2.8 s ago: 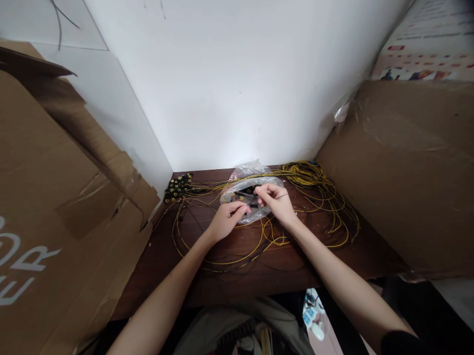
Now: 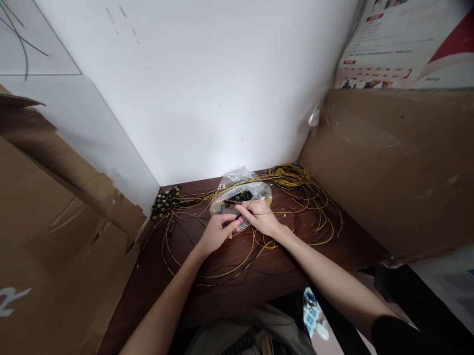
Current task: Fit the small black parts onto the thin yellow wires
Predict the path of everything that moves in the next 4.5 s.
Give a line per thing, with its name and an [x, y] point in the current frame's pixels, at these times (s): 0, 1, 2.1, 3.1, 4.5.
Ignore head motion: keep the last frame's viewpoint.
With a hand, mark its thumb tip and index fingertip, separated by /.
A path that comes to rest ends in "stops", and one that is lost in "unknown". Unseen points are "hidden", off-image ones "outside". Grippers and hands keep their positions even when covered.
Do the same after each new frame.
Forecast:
thin dark wire: [285, 212] [276, 224] [277, 224] [282, 215] [272, 225]
left hand: [241, 222]/[241, 229] [241, 221]/[243, 228] [240, 218]/[242, 225] [240, 217]/[242, 225] [232, 218]/[239, 216]
right hand: [238, 208]/[242, 220] [236, 211]/[240, 228] [241, 204]/[246, 219] [246, 197]/[254, 214] [234, 219]/[241, 230]

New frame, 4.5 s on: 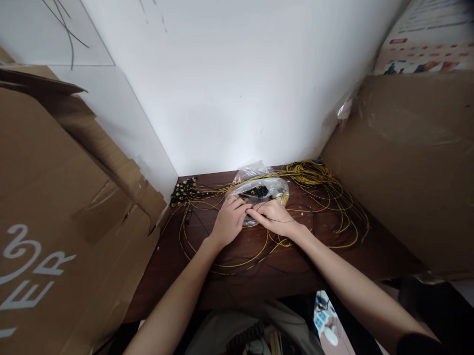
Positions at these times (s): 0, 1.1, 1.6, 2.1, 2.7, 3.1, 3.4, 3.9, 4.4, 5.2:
thin dark wire: [289, 221] [299, 234] [308, 232] [310, 229] [310, 231] [308, 236] [309, 238] [313, 222] [310, 228] [310, 230]
small black connector with yellow tip: hidden [248, 208] [248, 208] [247, 203] [247, 204] [248, 203] [246, 200] [247, 200] [236, 198] hidden
left hand: [247, 211]/[254, 210] [244, 209]/[254, 203] [245, 209]/[253, 206] [244, 208]/[251, 205] [245, 209]/[250, 209] [244, 210]/[250, 209] [242, 208]/[248, 206] [244, 208]/[249, 199] [232, 206]/[237, 200] [231, 202]/[234, 204]
right hand: [249, 212]/[256, 224] [249, 215]/[258, 223] [251, 211]/[255, 220] [256, 203]/[262, 213] [258, 202]/[253, 201] [256, 202]/[255, 206] [256, 206]/[252, 209] [260, 197]/[257, 204] [263, 189]/[262, 198] [262, 191]/[261, 200]

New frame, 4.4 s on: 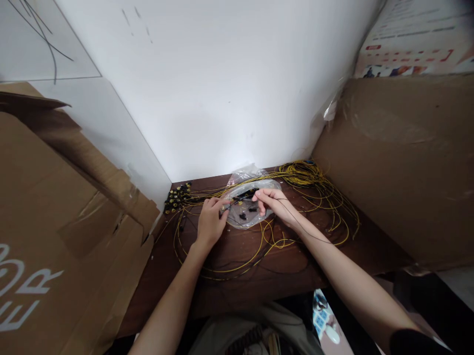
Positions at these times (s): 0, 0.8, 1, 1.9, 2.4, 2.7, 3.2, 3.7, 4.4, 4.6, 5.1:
thin dark wire: [302, 229] [302, 231] [302, 231] [303, 229] [298, 239] [300, 237] [299, 234] [292, 239] [280, 247] [273, 252] [269, 253]
small black connector with yellow tip: [230, 202] hidden hidden [235, 201] [237, 207] [239, 210] [240, 213] stops
left hand: [226, 210]/[231, 204] [225, 207]/[228, 208] [225, 207]/[229, 207] [233, 207]/[236, 206] [234, 208]/[235, 193] [238, 212]/[241, 204] [242, 214]/[243, 212] stops
right hand: [255, 192]/[255, 201] [254, 194]/[254, 204] [254, 194]/[254, 204] [256, 192]/[254, 197] [245, 210]/[248, 216] [245, 211]/[246, 217] [246, 212]/[244, 214] [248, 208]/[246, 212] [250, 207]/[247, 209] [252, 204]/[248, 205] [247, 212]/[248, 215]

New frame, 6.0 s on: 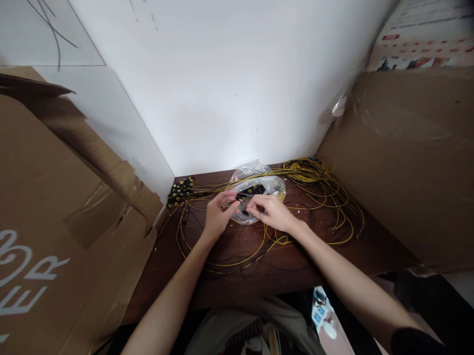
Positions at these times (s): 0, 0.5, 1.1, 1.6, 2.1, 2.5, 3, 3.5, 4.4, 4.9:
thin dark wire: [265, 250] [263, 249] [265, 249] [266, 248] [268, 246] [271, 245] [276, 243] [265, 246] [248, 244] [248, 245]
small black connector with yellow tip: [238, 199] [235, 196] [230, 194] [243, 203] [244, 203] [244, 203] [243, 204] [245, 204] [239, 201] [241, 203]
left hand: [241, 204]/[239, 196] [239, 200]/[235, 196] [234, 197]/[230, 192] [245, 207]/[243, 202] [246, 208]/[245, 202] [246, 208]/[245, 203] [245, 208]/[244, 203] [247, 210]/[246, 203] [241, 202]/[242, 199] [243, 205]/[244, 202]

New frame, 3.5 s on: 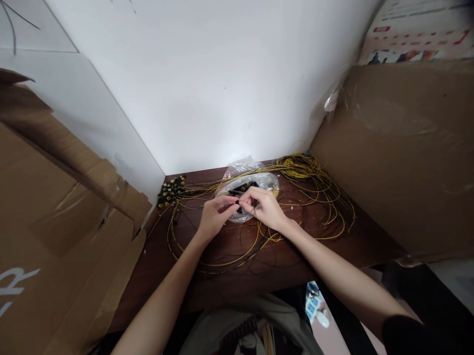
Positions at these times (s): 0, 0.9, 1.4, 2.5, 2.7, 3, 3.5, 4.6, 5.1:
thin dark wire: [258, 245] [241, 243] [240, 244] [239, 244] [239, 244] [240, 245] [250, 246] [267, 234] [269, 234]
left hand: [240, 208]/[239, 201] [233, 201]/[235, 198] [236, 203]/[237, 201] [236, 203]/[237, 200] [236, 204]/[236, 199] [236, 203]/[235, 198] [234, 202]/[233, 198] [237, 205]/[234, 202] [237, 206]/[234, 203]

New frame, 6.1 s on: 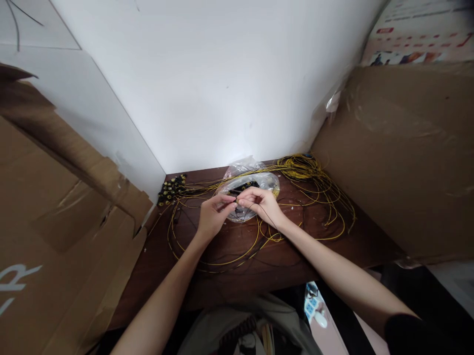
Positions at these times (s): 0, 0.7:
right hand: [240, 203]/[239, 200] [238, 203]/[234, 209]

